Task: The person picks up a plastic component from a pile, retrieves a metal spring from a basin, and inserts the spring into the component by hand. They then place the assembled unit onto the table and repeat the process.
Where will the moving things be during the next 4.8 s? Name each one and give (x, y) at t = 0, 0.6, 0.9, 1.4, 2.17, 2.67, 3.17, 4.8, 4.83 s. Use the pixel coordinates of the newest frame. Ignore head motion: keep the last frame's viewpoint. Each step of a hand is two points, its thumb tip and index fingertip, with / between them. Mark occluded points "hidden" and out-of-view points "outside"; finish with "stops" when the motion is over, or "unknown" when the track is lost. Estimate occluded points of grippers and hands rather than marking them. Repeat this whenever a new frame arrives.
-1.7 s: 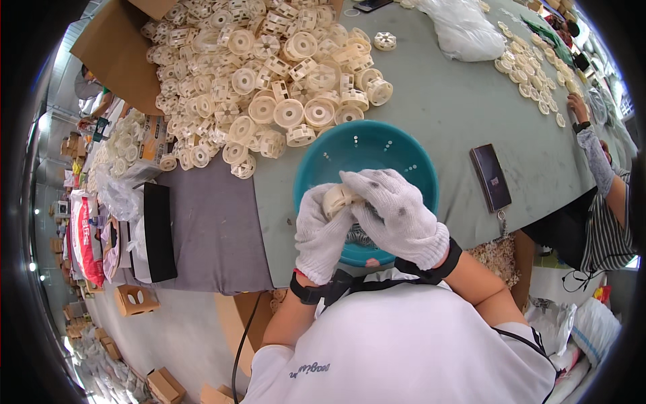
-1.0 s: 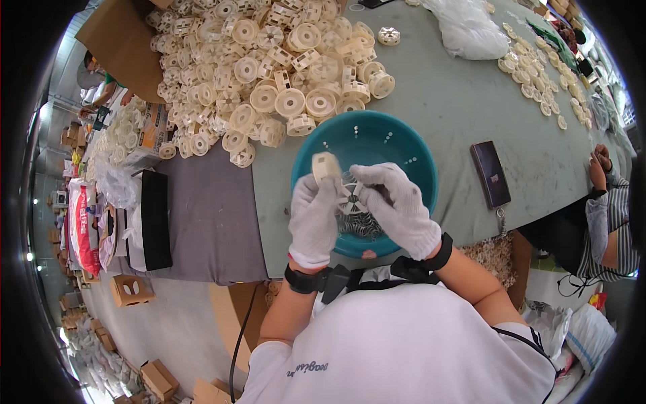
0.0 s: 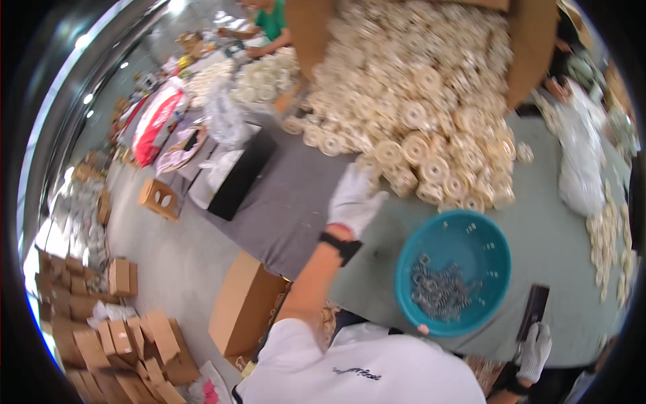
cream plastic wheel housing: (366, 170) (444, 243) (456, 262) (465, 269) (431, 270) hidden hidden hidden hidden
cream plastic wheel housing: (369, 177) (369, 177) (369, 177) (369, 177) (369, 177) (369, 177) (365, 169) (452, 261) (456, 263)
white spoked plastic insert: hidden hidden hidden hidden (498, 297) (522, 314) (542, 331) hidden hidden
left hand: (382, 194)/(368, 172) (451, 234)/(454, 234) (466, 272)/(460, 259) (473, 274)/(467, 263) (427, 261)/(429, 266) (293, 263)/(286, 257) (373, 173)/(375, 158) (447, 256)/(452, 246) (452, 262)/(457, 249)
right hand: (535, 327)/(535, 327) (499, 270)/(495, 254) (474, 275)/(472, 251) (477, 277)/(483, 257) (515, 301)/(530, 282) (506, 395)/(504, 395) (544, 348)/(552, 343) (516, 403)/outside (522, 401)/(522, 401)

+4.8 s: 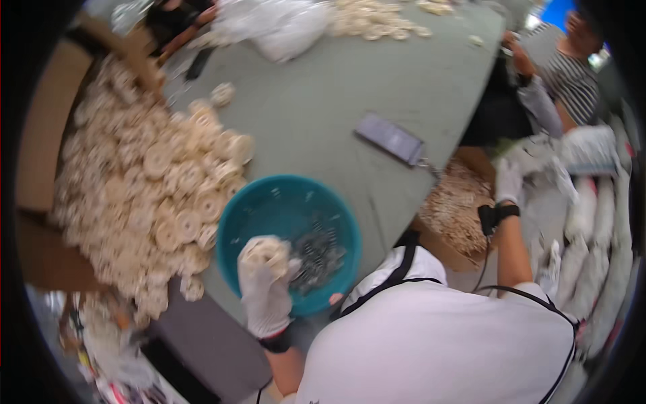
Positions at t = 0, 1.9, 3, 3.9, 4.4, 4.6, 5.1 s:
cream plastic wheel housing: (265, 257) (287, 374) hidden hidden hidden hidden hidden
cream plastic wheel housing: hidden hidden (244, 252) (281, 251) (287, 259) (278, 266) (250, 350)
white spoked plastic insert: hidden hidden hidden hidden (292, 256) (287, 258) (454, 132)
left hand: (259, 265)/(257, 243) (267, 394)/(266, 394) (234, 263)/(220, 244) (295, 249)/(270, 230) (274, 254)/(269, 232) (264, 265)/(255, 244) (240, 350)/(235, 334)
right hand: (498, 158)/(498, 156) (488, 157)/(494, 147) (293, 216)/(269, 199) (291, 243)/(271, 231) (294, 240)/(274, 236) (286, 239)/(269, 236) (450, 122)/(441, 108)

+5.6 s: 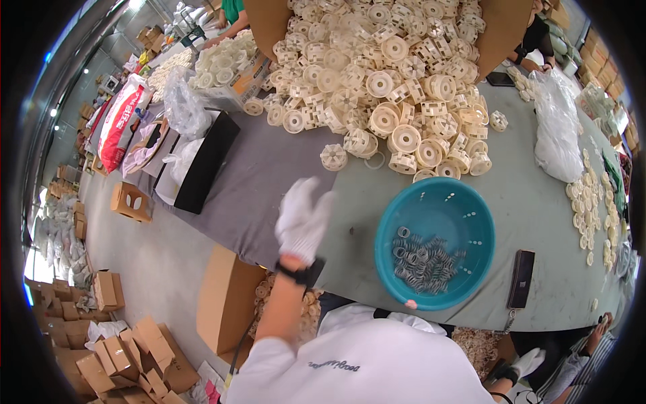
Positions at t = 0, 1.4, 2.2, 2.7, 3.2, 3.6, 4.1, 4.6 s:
cream plastic wheel housing: (334, 158) (439, 228) (431, 226) (263, 245) hidden hidden hidden hidden
cream plastic wheel housing: (360, 143) (360, 143) (360, 143) (360, 143) (360, 143) (387, 156) (446, 234) (450, 236)
left hand: (333, 196)/(314, 177) (446, 245)/(445, 226) (431, 211)/(437, 211) (285, 244)/(287, 236) (356, 170)/(336, 153) (410, 170)/(385, 145) (459, 253)/(452, 213) (451, 244)/(451, 230)
right hand: (538, 353)/(541, 355) (453, 241)/(458, 227) (452, 243)/(455, 227) (550, 293)/(549, 277) (555, 317)/(558, 315) (499, 257)/(498, 241) (461, 236)/(456, 217) (457, 242)/(458, 231)

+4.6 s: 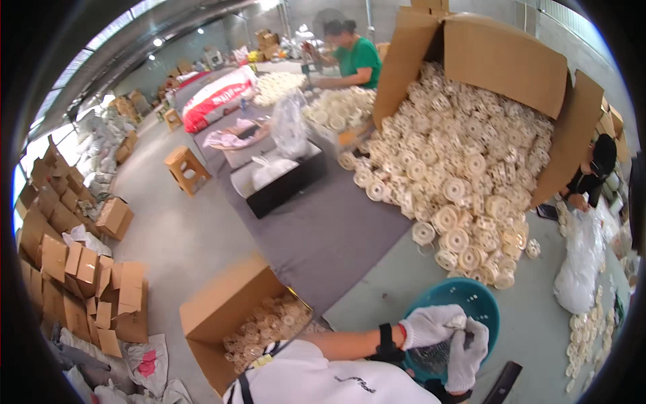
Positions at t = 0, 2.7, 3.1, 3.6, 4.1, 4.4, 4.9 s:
cream plastic wheel housing: (423, 233) (423, 233) (423, 233) (423, 233) (423, 233) (421, 233) (453, 299)
thin white plastic ring: (427, 248) (427, 248) (415, 254) (414, 265) (501, 334) (541, 367) (541, 367)
left hand: (459, 331)/(463, 321) (464, 312)/(469, 310) (418, 271)/(420, 260) (415, 270)/(415, 266) (471, 277)/(469, 276) (425, 248)/(424, 231) (450, 291)/(462, 302)
right hand: (464, 332)/(468, 323) (477, 328)/(487, 310) (521, 347)/(524, 337) (480, 329)/(482, 317) (520, 332)/(524, 320) (536, 382)/(553, 379) (490, 343)/(497, 325)

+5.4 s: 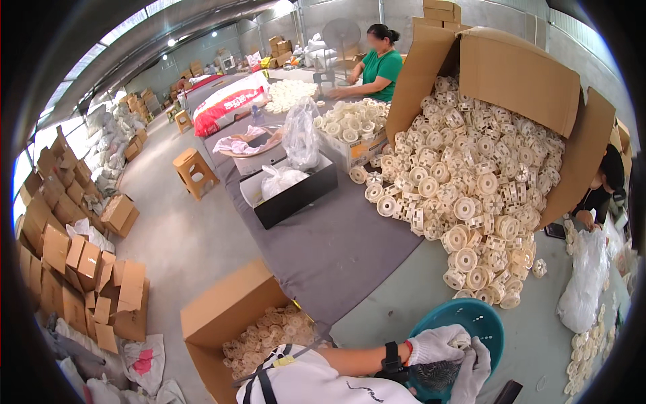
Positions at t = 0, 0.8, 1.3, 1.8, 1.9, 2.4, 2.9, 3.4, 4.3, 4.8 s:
cream plastic wheel housing: (459, 343) (461, 350) (425, 311) hidden hidden hidden hidden hidden hidden hidden
cream plastic wheel housing: hidden hidden hidden (455, 239) (455, 239) (457, 237) (437, 292) (456, 340) (461, 322) (456, 342)
left hand: (464, 356)/(464, 343) (474, 328)/(475, 336) (418, 304)/(420, 308) (304, 268)/(301, 258) (390, 265)/(388, 251) (447, 248)/(447, 241) (431, 291)/(434, 279) (453, 350)/(457, 332) (451, 326)/(449, 330) (438, 334)/(445, 340)
right hand: (472, 351)/(476, 338) (477, 345)/(471, 336) (526, 382)/(527, 373) unknown

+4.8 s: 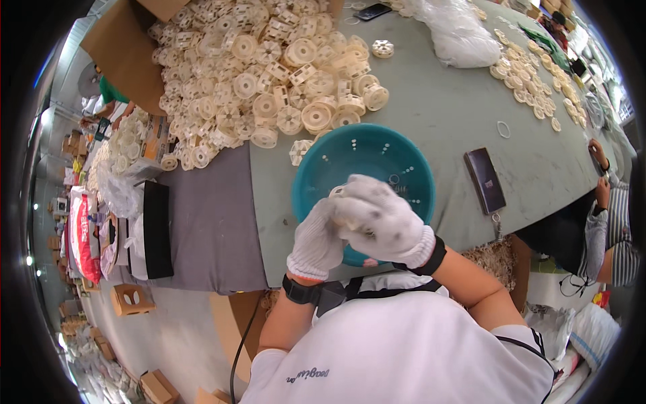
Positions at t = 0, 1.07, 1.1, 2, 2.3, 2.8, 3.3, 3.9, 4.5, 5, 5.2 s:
cream plastic wheel housing: (301, 153) (297, 149) (299, 150) (308, 168) (348, 168) (354, 164) (358, 146) (364, 171) (352, 196) (333, 175) (330, 183)
left hand: (325, 203)/(341, 198) (321, 153)/(314, 142) (322, 155)/(314, 143) (314, 157)/(303, 134) (341, 160)/(356, 145) (372, 162)/(374, 147) (382, 151)/(372, 139) (391, 177)/(376, 164) (376, 195)/(368, 176) (361, 168)/(360, 160) (361, 175)/(361, 163)
right hand: (357, 226)/(346, 191) (401, 167)/(391, 151) (399, 169)/(388, 153) (368, 173)/(363, 139) (371, 169)/(355, 147) (367, 155)/(360, 146) (370, 133)/(368, 132) (363, 136)/(365, 133) (374, 141)/(374, 132) (382, 136)/(375, 119) (353, 178)/(342, 164)

